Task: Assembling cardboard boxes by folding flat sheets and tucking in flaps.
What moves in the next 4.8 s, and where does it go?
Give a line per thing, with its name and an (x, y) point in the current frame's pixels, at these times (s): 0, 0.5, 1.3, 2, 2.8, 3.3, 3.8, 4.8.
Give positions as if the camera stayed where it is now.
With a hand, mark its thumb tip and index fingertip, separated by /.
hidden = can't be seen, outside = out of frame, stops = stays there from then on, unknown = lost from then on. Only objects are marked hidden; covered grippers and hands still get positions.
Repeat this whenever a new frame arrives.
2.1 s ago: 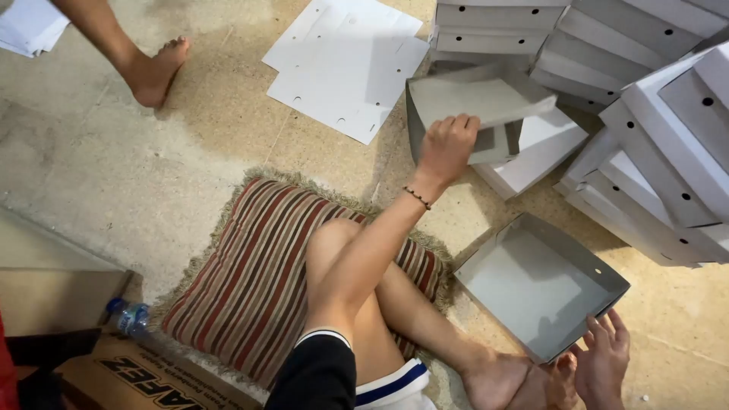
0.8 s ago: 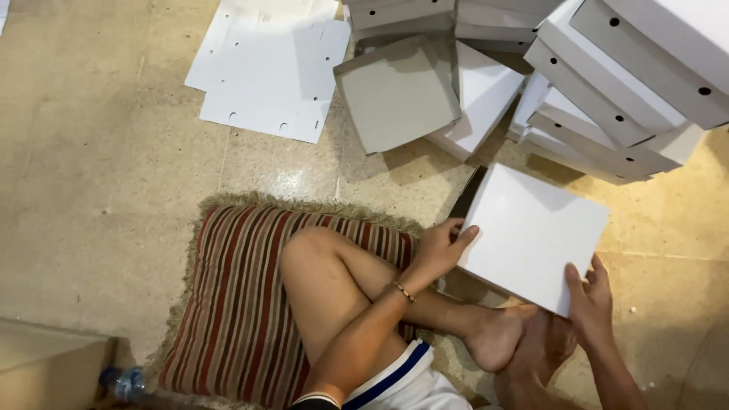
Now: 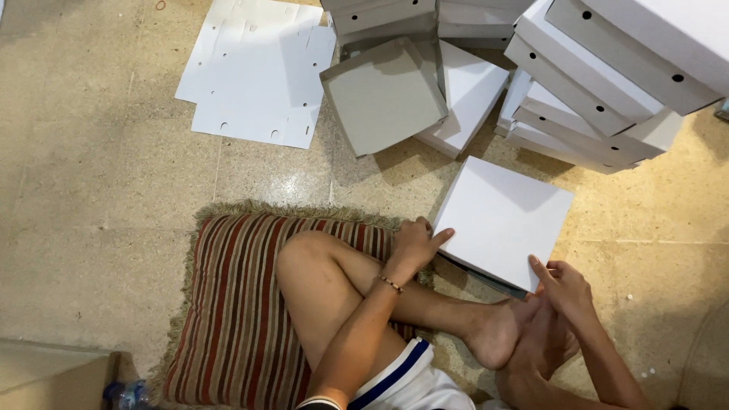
white cardboard box lid: (502, 223) (507, 205) (514, 203) (513, 209) (487, 245) (487, 247) (486, 247) (482, 233)
folded cardboard box base: (481, 277) (488, 255) (484, 254) (484, 271) (483, 292) hidden hidden hidden
left hand: (453, 230)/(428, 232) (452, 216)/(438, 213) (453, 215)/(442, 211) (459, 214)/(452, 191) (449, 190)/(441, 185) (446, 192)/(445, 188) (444, 191)/(441, 190) (434, 181)/(418, 184)
right hand: (531, 257)/(542, 270) (537, 258)/(546, 253) (543, 266)/(552, 258) (543, 244)/(566, 227) (533, 199)/(532, 189) (532, 196)/(528, 193) (527, 197)/(522, 192) (527, 257)/(537, 232)

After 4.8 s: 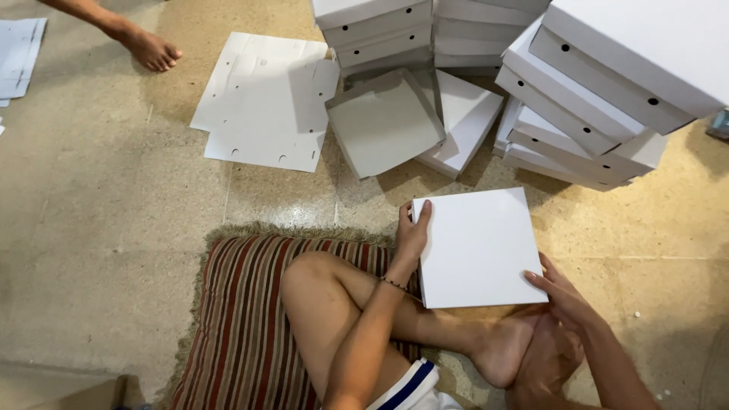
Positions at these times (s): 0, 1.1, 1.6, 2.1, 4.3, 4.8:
white cardboard box lid: (478, 248) (447, 194) (442, 106) stops
nested bunch of gray-lined box lids: (385, 123) (261, 171) (272, 157) (328, 177) (351, 175) (351, 175)
die-cut cardboard box sheet: (271, 110) (271, 110) (271, 110) (271, 110) (255, 111) (114, 148)
left hand: (431, 199)/(417, 203) (275, 208)/(285, 225) (280, 201)/(285, 201) (312, 201)/(305, 218) (291, 164)/(285, 131) (126, 186)/(89, 129)
right hand: (524, 271)/(534, 248) (486, 217)/(503, 195) (465, 133)/(490, 149) (495, 238)/(513, 219) unknown

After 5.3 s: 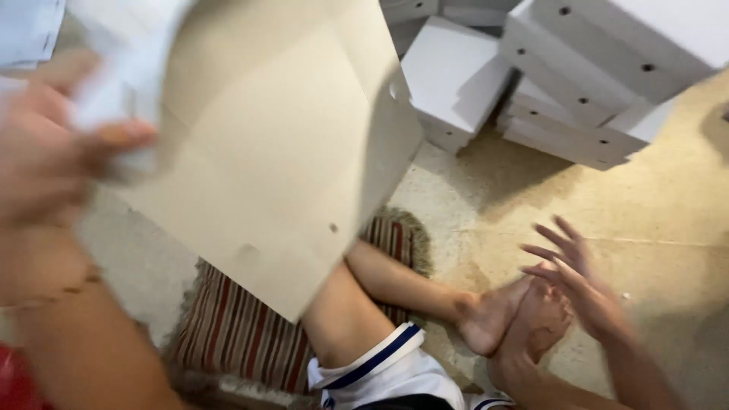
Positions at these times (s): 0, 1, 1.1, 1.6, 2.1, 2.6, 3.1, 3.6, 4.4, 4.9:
die-cut cardboard box sheet: (268, 142) (529, 238) (532, 233) (537, 205) (492, 202) (478, 199) (478, 198) (487, 189) (483, 190) (469, 192)
left hand: (145, 131)/(112, 75) (523, 283)/(508, 250) (561, 317)/(549, 268) (559, 291)/(576, 232) (523, 260)/(513, 224) (523, 254)/(519, 238) (518, 256)/(518, 236) (515, 249)/(515, 231) (522, 255)/(518, 231) (520, 252)/(513, 244)
right hand: (549, 261)/(552, 219) (607, 282)/(621, 273) (606, 283)/(624, 269) (566, 267)/(560, 254) (559, 234)/(554, 237) (549, 256)/(550, 267) (537, 263)/(536, 262) (531, 262)/(532, 259) (524, 264)/(522, 270) (523, 270)/(522, 261)

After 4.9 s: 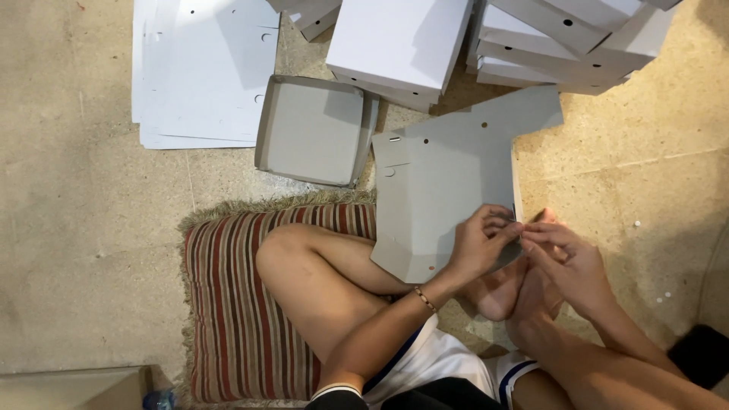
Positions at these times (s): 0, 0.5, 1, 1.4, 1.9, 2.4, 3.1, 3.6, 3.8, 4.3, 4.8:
die-cut cardboard box sheet: (451, 188) (468, 204) (477, 198) (467, 193) (455, 205) (439, 208) (437, 209) (437, 210) (438, 209) (420, 193) (504, 227)
left hand: (521, 226)/(512, 215) (528, 258)/(518, 261) (571, 223)/(550, 206) (618, 168)/(614, 155) (508, 203)/(520, 164) (512, 210)/(526, 181) (521, 214)/(526, 193) (519, 213)/(521, 188) (524, 220)/(529, 195) (524, 221)/(520, 207) (519, 309)/(518, 316)
right hand: (529, 245)/(525, 233) (548, 224)/(544, 225) (542, 222)/(565, 190) (551, 224)/(561, 210) (544, 207)/(546, 206) (538, 196)/(537, 199) (531, 205)/(530, 207) (532, 219)/(540, 203) (528, 219)/(531, 202) (546, 222)/(528, 223) (578, 200)/(592, 175)

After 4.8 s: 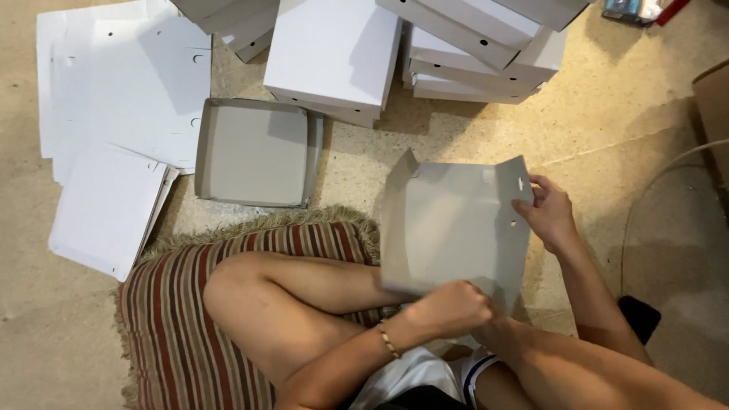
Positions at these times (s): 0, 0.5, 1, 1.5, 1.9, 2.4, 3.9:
die-cut cardboard box sheet: (453, 233) (407, 182) (416, 193) (420, 194) (412, 194) (469, 165) (428, 174)
left hand: (476, 311)/(476, 317) (364, 251)/(365, 246) (462, 239)/(442, 206) (464, 243)/(446, 233) (466, 240)/(444, 230) (448, 216)/(443, 203) (447, 221)/(442, 225)
right hand: (513, 202)/(522, 178) (478, 206)/(499, 194) (447, 225)/(449, 220) (480, 214)/(489, 206) (471, 221)/(474, 215) (505, 206)/(510, 202) (463, 230)/(470, 229)

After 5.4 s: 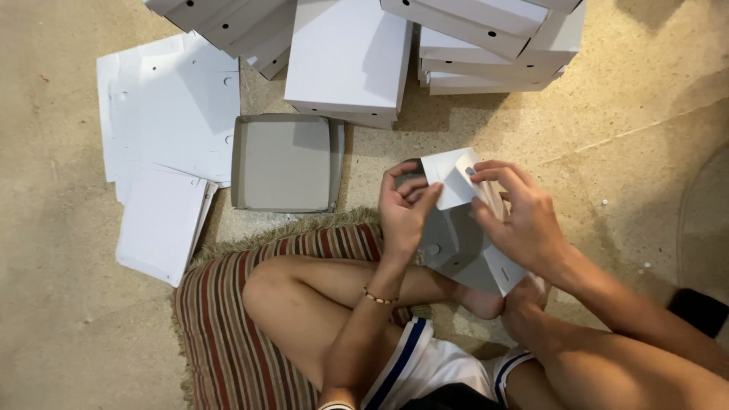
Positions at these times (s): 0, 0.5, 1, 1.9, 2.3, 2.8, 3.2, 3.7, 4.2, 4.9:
die-cut cardboard box sheet: (462, 222) (459, 222) (459, 221) (446, 223) (440, 226) (430, 229) (428, 230) (429, 222) (420, 220) (426, 205)
left hand: (440, 187)/(414, 164) (467, 198)/(447, 181) (464, 198)/(450, 181) (457, 200)/(453, 191) (455, 204)/(454, 200) (453, 207)/(446, 188) (435, 197)/(435, 187) (439, 223)/(434, 193) (479, 283)/(478, 257) (469, 244)/(465, 236)
right hand: (474, 204)/(473, 183) (474, 197)/(474, 185) (475, 197)/(474, 185) (467, 194)/(475, 190) (466, 193)/(474, 193) (464, 202)/(470, 188) (447, 234)/(435, 198) (461, 224)/(485, 184) (459, 227)/(479, 202) (487, 237)/(487, 213)

